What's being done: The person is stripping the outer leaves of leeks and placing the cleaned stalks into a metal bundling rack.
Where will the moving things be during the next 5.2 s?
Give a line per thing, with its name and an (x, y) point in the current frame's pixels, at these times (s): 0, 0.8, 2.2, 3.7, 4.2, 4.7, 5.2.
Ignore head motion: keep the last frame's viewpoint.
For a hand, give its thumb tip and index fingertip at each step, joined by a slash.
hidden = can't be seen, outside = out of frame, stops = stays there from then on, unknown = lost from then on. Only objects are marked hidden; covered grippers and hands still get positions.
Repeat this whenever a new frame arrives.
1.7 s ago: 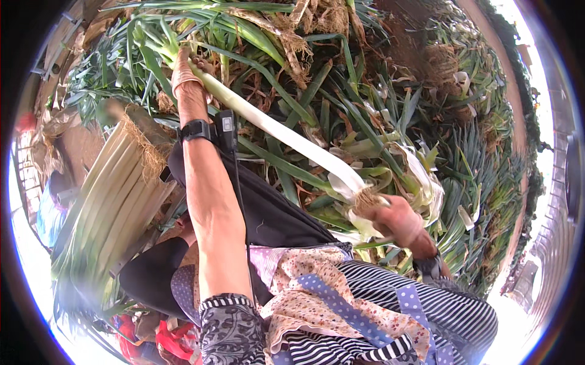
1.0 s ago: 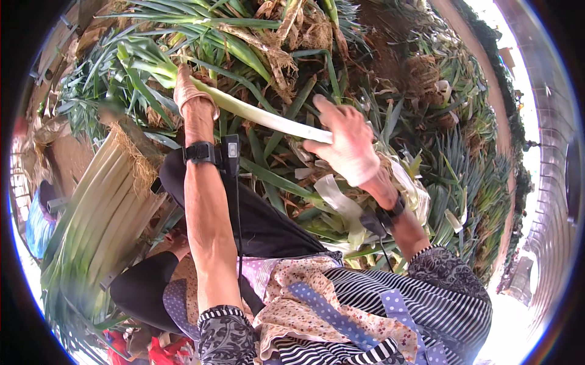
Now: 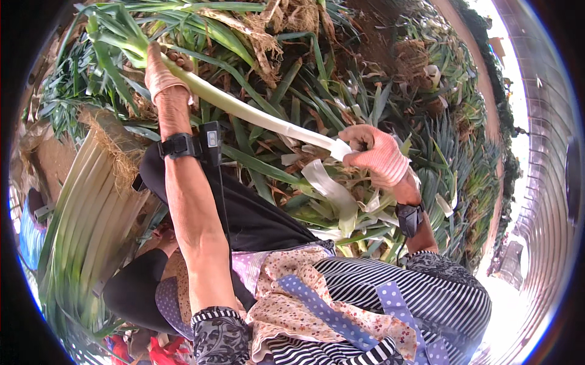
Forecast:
long leek with a thick white stalk: (210, 94) (187, 91) (138, 84) (55, 214) (62, 218) (59, 229) (53, 259)
left hand: (154, 41)/(165, 49) (101, 76)/(142, 50) (99, 67)/(121, 58) (61, 213)/(59, 225) (61, 215)/(61, 227) (55, 221)/(57, 230) (46, 289)/(50, 294)
right hand: (348, 163)/(343, 137) (342, 169)/(349, 148) (327, 158)/(329, 138) (107, 146)/(105, 137) (102, 152)/(98, 146) (109, 166)/(102, 147) (112, 163)/(101, 147)

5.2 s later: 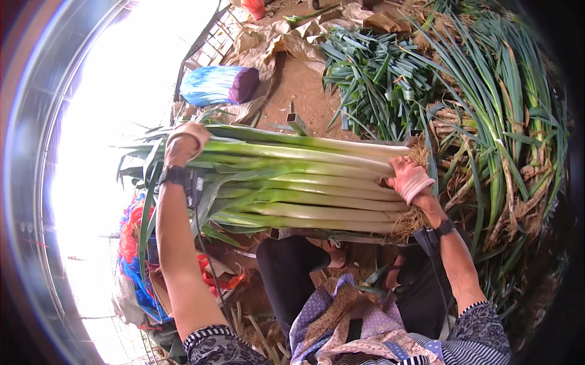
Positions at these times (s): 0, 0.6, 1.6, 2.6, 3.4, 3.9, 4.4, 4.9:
left hand: (203, 136)/(198, 140) (209, 136)/(203, 132) (182, 152)/(178, 140) (165, 188)/(161, 177) (175, 194)/(162, 176) (155, 202)/(145, 187) (247, 164)/(230, 170) (174, 154)/(189, 168)
right hand: (385, 181)/(391, 162) (387, 184)/(396, 163) (390, 176)/(401, 157) (392, 173)/(401, 154) (397, 176)/(406, 156) (383, 175)/(395, 155) (386, 175)/(397, 155) (381, 177)/(394, 154)

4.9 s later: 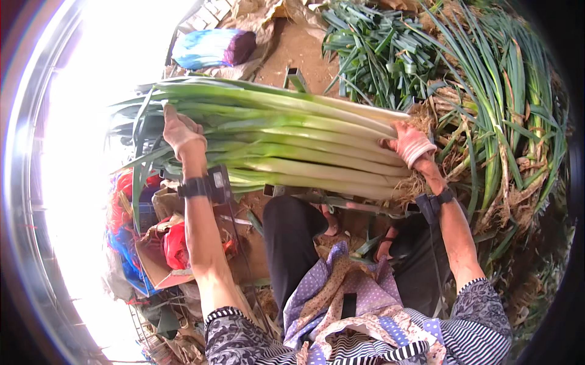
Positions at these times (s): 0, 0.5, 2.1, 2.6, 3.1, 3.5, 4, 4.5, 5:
left hand: (167, 105)/(181, 119) (178, 247)/(172, 251) (165, 173)/(163, 166) (184, 177)/(181, 173) (272, 108)/(263, 94) (287, 108)/(276, 95) (255, 107)/(256, 94) (240, 105)/(233, 88) (149, 110)/(149, 91)
right hand: (381, 143)/(396, 122) (384, 137)/(396, 122) (396, 138)/(406, 119) (394, 137)/(401, 125) (377, 135)/(393, 124) (378, 142)/(387, 128) (390, 131)/(394, 127) (385, 127)/(392, 124) (387, 112)/(392, 115)

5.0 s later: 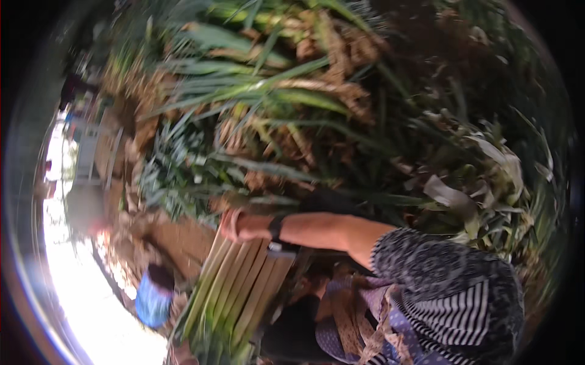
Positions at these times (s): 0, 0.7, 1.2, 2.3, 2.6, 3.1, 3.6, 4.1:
leek with fanned blue-green leaves: (279, 91) (279, 91) (300, 72) (340, 116) (338, 134) (329, 144) (341, 141) (352, 153)
broad outer leek leaf with a dry tip: hidden hidden hidden (368, 100) (419, 101) (484, 194) hidden hidden
left hand: (182, 344)/(169, 337) (366, 119)/(367, 116) (319, 118)/(338, 122) (325, 103)/(329, 103) (284, 120)/(305, 113) (256, 141)/(286, 126) (269, 151)/(296, 122) (289, 140)/(323, 125)
right hand: (233, 210)/(236, 209) (323, 87)/(325, 81) (351, 83)/(356, 79) (377, 133)/(381, 108) (449, 146)/(445, 139) (507, 210)/(509, 197) (384, 150)/(394, 128) (397, 154)/(396, 150)

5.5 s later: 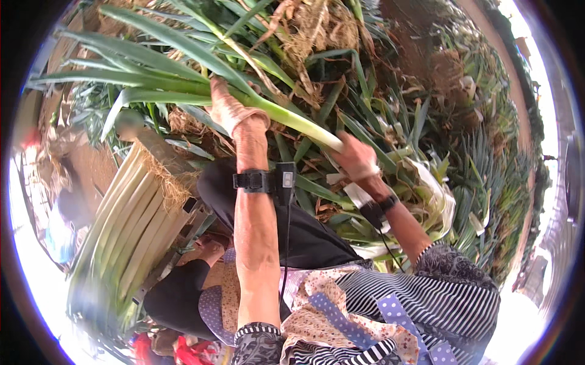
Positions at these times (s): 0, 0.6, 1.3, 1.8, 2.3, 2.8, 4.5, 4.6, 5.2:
leek with fanned blue-green leaves: (261, 106) (236, 98) (72, 243) (91, 242) (100, 227) (100, 227) (95, 226) (95, 226) hidden
left hand: (216, 76)/(221, 80) (174, 88)/(174, 92) (52, 260)/(65, 269) (76, 264)/(85, 268) (93, 229)/(90, 237) (94, 228)/(94, 242) (83, 252)/(76, 252) (82, 257)/(75, 256) (276, 78)/(284, 83)
right hand: (331, 149)/(340, 138) (361, 155)/(374, 135) (136, 160)/(123, 149) (149, 160)/(141, 152) (146, 163)/(141, 153) (135, 180)/(134, 173) (132, 193)/(123, 176) (127, 197)/(118, 180) (284, 91)/(278, 90)

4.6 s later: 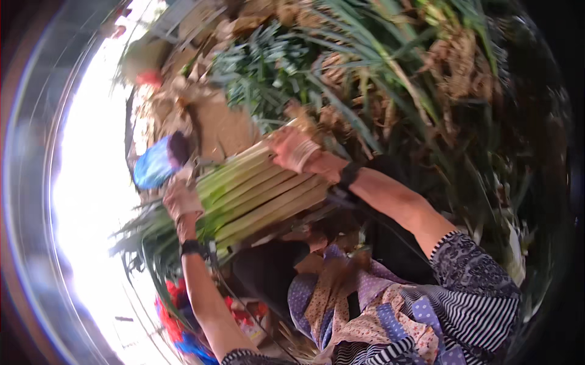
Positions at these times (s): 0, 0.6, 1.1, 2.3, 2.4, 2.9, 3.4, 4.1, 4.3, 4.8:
slender leek with a yellowish stalk: hidden (396, 55) (396, 53) (416, 93) (401, 95) (417, 97) (419, 98) (434, 105) (436, 105) (411, 110)
dark green outer leek leaf: hidden hidden (425, 40) (441, 103) (442, 116) hidden hidden hidden hidden hidden
left hand: (189, 192)/(180, 187) (436, 113)/(439, 119) (393, 95)/(402, 102) (409, 94)/(392, 88) (401, 90)/(382, 85) (408, 85)/(408, 84) (411, 84)/(413, 84) (412, 80)/(418, 93) (407, 76)/(417, 93) (377, 78)/(413, 88)
right hand: (270, 162)/(266, 145) (430, 125)/(425, 122) (404, 110)/(413, 114) (427, 145)/(437, 138) (439, 166)/(446, 163) (469, 189)/(477, 179) (439, 195)/(435, 187) (431, 189)/(429, 182) (441, 233)/(440, 228) (467, 235)/(473, 220)

